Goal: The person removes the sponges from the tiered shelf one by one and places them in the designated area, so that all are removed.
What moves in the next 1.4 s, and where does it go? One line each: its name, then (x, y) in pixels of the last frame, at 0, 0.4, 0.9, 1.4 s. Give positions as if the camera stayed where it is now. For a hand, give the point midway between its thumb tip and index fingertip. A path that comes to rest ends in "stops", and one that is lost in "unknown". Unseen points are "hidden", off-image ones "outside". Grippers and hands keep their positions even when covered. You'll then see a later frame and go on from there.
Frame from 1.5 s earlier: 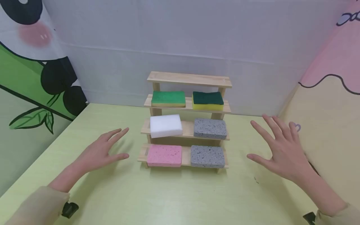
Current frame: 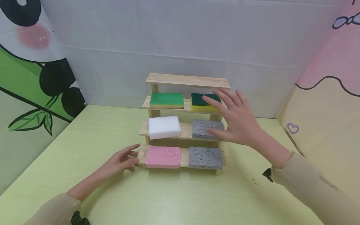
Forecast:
right hand: (200, 114) (186, 108) (171, 99) (164, 98)

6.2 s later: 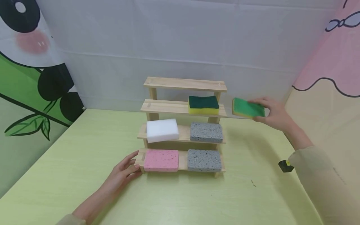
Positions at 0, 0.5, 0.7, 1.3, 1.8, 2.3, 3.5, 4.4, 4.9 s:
light green and yellow sponge: (249, 109) (246, 117) (244, 122) (239, 130) (235, 132) stops
right hand: (245, 110) (243, 118) (241, 122) (236, 130) (231, 132) (230, 133) (230, 132) (230, 132) (232, 128)

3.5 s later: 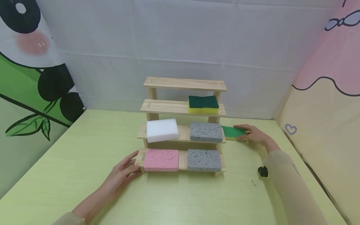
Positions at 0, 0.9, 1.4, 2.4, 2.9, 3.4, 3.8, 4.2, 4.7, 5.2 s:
right hand: (230, 132) (230, 132) (232, 128) (233, 97) (227, 92) (213, 99) (209, 102) (207, 104) (206, 106) (207, 108)

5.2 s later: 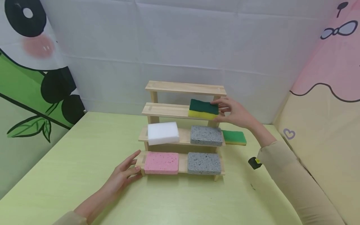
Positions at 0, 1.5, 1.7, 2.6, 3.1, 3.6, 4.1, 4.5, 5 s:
dark green and yellow sponge: (204, 109) (237, 103) (245, 103) (264, 103) (263, 113) (261, 123) (261, 133) (260, 138) (260, 138)
right hand: (207, 112) (242, 103) (249, 103) (269, 104) (266, 113) (263, 122) (262, 133) (262, 137) (261, 138)

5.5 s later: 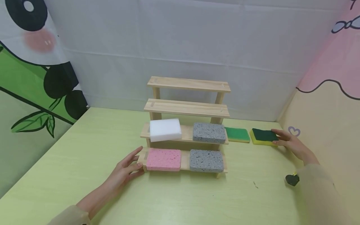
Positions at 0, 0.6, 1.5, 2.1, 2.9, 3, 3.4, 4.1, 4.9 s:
right hand: (266, 135) (266, 134) (268, 133) (263, 116) (237, 101) (232, 100) (210, 107) (179, 122) (167, 129)

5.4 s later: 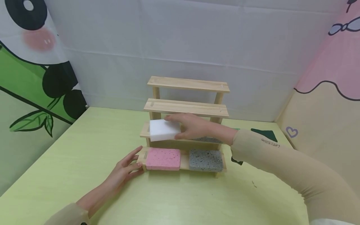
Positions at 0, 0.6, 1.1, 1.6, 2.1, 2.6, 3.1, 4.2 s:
white sponge: (165, 130) (167, 131) (167, 132) (166, 132) (167, 132) (172, 125) (183, 123) (222, 116)
right hand: (165, 129) (165, 130) (166, 133) (166, 133) (166, 132) (172, 127) (183, 124) (222, 119)

